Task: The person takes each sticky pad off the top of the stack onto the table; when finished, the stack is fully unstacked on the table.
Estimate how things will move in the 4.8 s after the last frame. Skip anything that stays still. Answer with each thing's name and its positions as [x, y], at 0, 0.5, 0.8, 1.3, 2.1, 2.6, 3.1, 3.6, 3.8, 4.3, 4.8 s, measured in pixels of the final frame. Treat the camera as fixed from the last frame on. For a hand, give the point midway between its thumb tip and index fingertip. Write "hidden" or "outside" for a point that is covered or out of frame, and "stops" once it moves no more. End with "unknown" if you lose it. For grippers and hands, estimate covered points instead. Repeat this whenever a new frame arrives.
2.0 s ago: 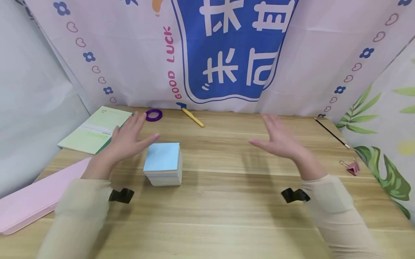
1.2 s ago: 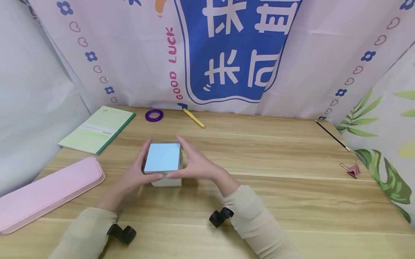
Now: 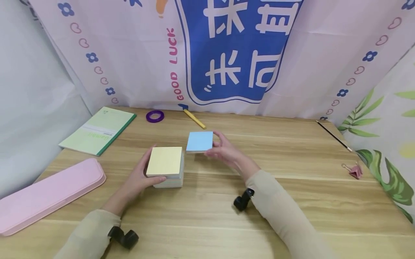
blue sticky pad: [200, 142] [186, 137] stops
yellow sticky pad: [165, 161] [165, 161] [165, 161] [165, 161] [218, 153] [226, 135] [221, 131] stops
yellow sticky pad: hidden hidden hidden hidden [164, 162] [164, 162] [164, 162] [164, 162] [164, 162] [167, 162] [204, 157]
right hand: [203, 142] [189, 135] [194, 137] [172, 159] [222, 152] [230, 134] [227, 131] [200, 145] [178, 156] [172, 160] [208, 154]

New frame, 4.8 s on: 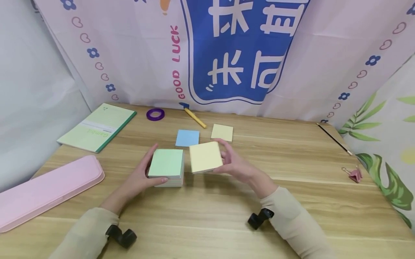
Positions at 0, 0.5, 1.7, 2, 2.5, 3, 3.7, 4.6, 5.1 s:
yellow sticky pad: [206, 157] [253, 136] [246, 135] stops
green sticky pad: [166, 163] [166, 163] [166, 163] [166, 163] [166, 163] [189, 161] [265, 137] [272, 137] [272, 137]
right hand: [210, 154] [254, 135] [222, 135] [188, 151] [171, 161] [194, 159] [268, 136] [278, 134] [230, 139]

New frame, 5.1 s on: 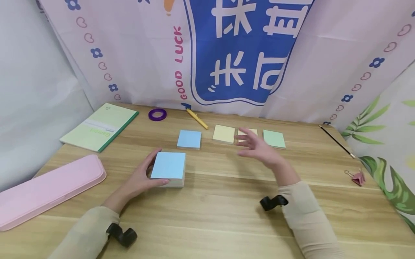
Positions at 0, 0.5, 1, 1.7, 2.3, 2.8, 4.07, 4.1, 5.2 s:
blue sticky pad: [169, 165] [169, 165] [170, 165] [243, 139] [307, 136] [303, 139] stops
pink sticky pad: hidden hidden hidden [169, 167] [169, 167] [169, 167] [169, 167] [169, 167] [237, 155]
right hand: [232, 140] [179, 160] [173, 164] [243, 141] [303, 139] [302, 143] [189, 160] [186, 161] [239, 155]

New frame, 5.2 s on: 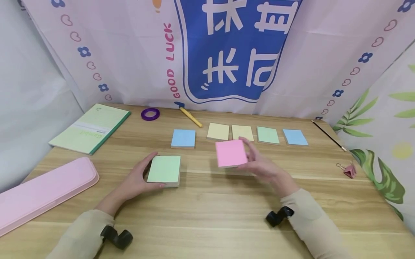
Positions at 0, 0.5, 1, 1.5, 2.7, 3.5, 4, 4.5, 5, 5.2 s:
pink sticky pad: [231, 153] [297, 155] [312, 160] stops
green sticky pad: [164, 169] [164, 169] [164, 169] [164, 169] [164, 169] [183, 168] [237, 150] [278, 151] [282, 157] [283, 158]
right hand: [234, 153] [300, 154] [319, 158] [307, 142] [172, 165] [186, 165] [239, 149] [281, 150] [287, 156] [289, 154]

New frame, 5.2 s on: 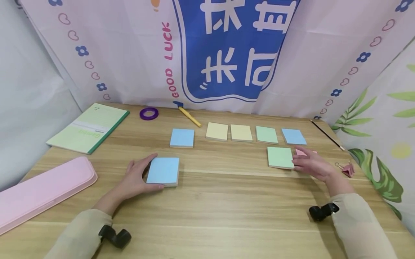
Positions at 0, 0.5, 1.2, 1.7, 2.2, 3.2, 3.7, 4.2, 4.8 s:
blue sticky pad: [163, 170] [163, 170] [163, 170] [163, 170] [174, 170] [244, 154] stops
right hand: [288, 153] [260, 137] [175, 163] [167, 170] [177, 168] [248, 153] [244, 144] [189, 156] [168, 172]

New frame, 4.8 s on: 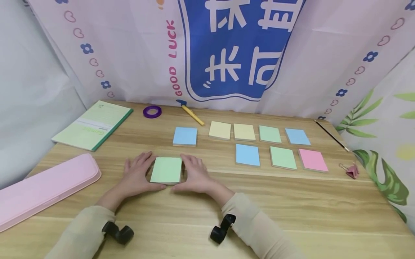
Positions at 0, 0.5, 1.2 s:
green sticky pad: [166, 170] [171, 168] [204, 155]
right hand: [171, 170] [174, 167] [206, 155]

